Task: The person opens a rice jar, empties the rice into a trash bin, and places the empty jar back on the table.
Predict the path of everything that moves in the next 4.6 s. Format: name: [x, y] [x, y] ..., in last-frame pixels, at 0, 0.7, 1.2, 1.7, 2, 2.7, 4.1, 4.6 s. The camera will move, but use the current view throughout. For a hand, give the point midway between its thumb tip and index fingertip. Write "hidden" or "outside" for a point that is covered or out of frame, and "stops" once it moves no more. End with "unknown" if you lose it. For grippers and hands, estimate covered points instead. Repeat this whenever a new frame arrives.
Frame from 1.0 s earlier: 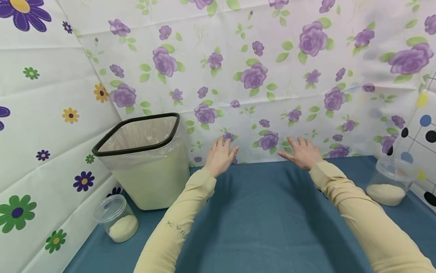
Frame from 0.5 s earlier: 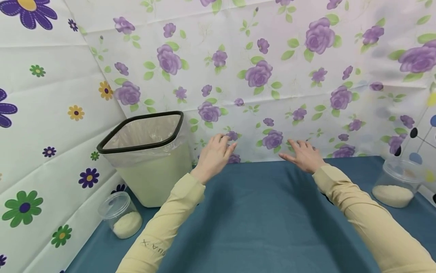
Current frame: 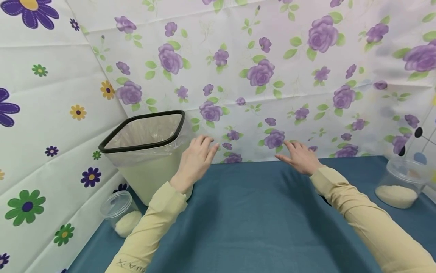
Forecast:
pale green trash bin with black rim: [151, 159] [151, 159] [151, 159] [151, 159] [151, 159] [152, 160] [166, 159] [165, 158]
left hand: [214, 144] [186, 137] [146, 135] [139, 138] [130, 137] [112, 139] [124, 137] [125, 138]
right hand: [276, 148] [250, 144] [215, 143] [192, 142] [180, 141] [166, 143] [181, 144] [181, 144]

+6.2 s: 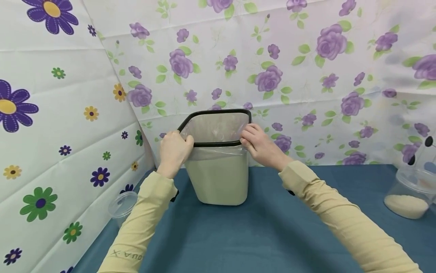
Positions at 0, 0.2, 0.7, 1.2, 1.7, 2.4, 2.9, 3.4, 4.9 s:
pale green trash bin with black rim: [217, 157] [221, 157] [227, 157] [236, 157] [243, 156] [260, 156] [267, 156] [273, 155] [272, 154]
left hand: [183, 138] [187, 140] [195, 141] [203, 140] [210, 140] [226, 135] [234, 137] [240, 134] [208, 145]
right hand: [238, 142] [243, 142] [252, 142] [261, 141] [269, 141] [291, 138] [300, 135] [305, 133] [304, 131]

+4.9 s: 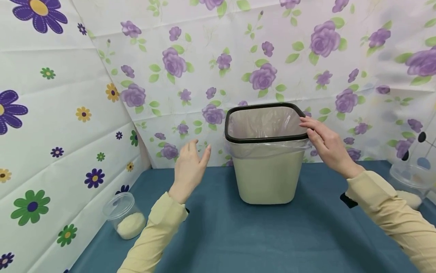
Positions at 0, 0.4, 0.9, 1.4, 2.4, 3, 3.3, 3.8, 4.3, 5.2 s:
small clear plastic rice jar: [126, 218] [126, 218] [126, 218] [126, 218] [127, 217] [131, 216] [136, 214] [157, 210] [183, 204] [214, 199]
clear round jar lid: [119, 206] [119, 206] [119, 206] [119, 206] [120, 205] [124, 203] [131, 201] [155, 194] [184, 188] [216, 185]
left hand: [202, 144] [188, 157] [153, 175] [116, 197] [119, 217] [125, 209] [131, 210] [153, 201] [182, 196] [212, 192]

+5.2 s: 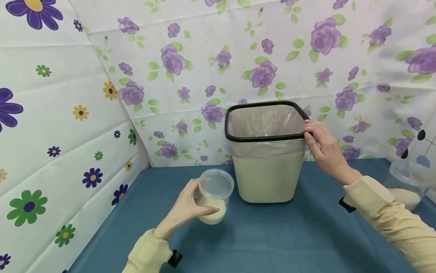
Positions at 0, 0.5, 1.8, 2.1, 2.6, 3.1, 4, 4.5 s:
small clear plastic rice jar: [214, 199] [234, 197] [259, 189] [260, 192] [261, 196] [262, 196] [262, 202] [261, 205]
clear round jar lid: [216, 184] [238, 183] [266, 178] [269, 182] [271, 187] [274, 188] [277, 192] [277, 196]
left hand: [212, 192] [232, 191] [256, 185] [258, 187] [259, 192] [260, 192] [259, 198] [259, 201]
right hand: [298, 135] [297, 134] [276, 169] [268, 176] [258, 188] [260, 187] [265, 188] [265, 193]

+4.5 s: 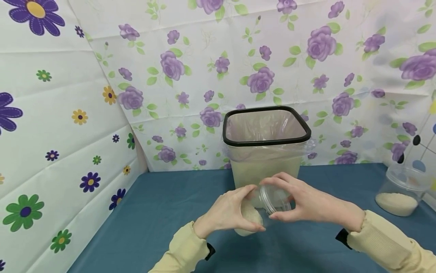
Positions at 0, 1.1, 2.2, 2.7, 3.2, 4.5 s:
small clear plastic rice jar: [259, 209] [258, 216] [259, 216] [258, 217] [258, 218] [257, 224]
clear round jar lid: [275, 199] [275, 206] [277, 206] [277, 208] [276, 210] [277, 217]
left hand: [257, 205] [256, 208] [258, 209] [258, 212] [258, 213] [258, 217]
right hand: [263, 197] [266, 204] [264, 193] [264, 198] [264, 202] [266, 214]

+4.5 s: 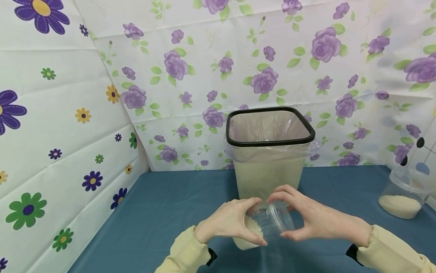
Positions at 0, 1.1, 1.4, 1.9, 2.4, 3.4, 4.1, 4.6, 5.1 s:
right hand: [270, 215] [270, 200] [271, 196] [270, 200] [269, 201] [272, 210] [272, 216] [270, 204] [273, 191]

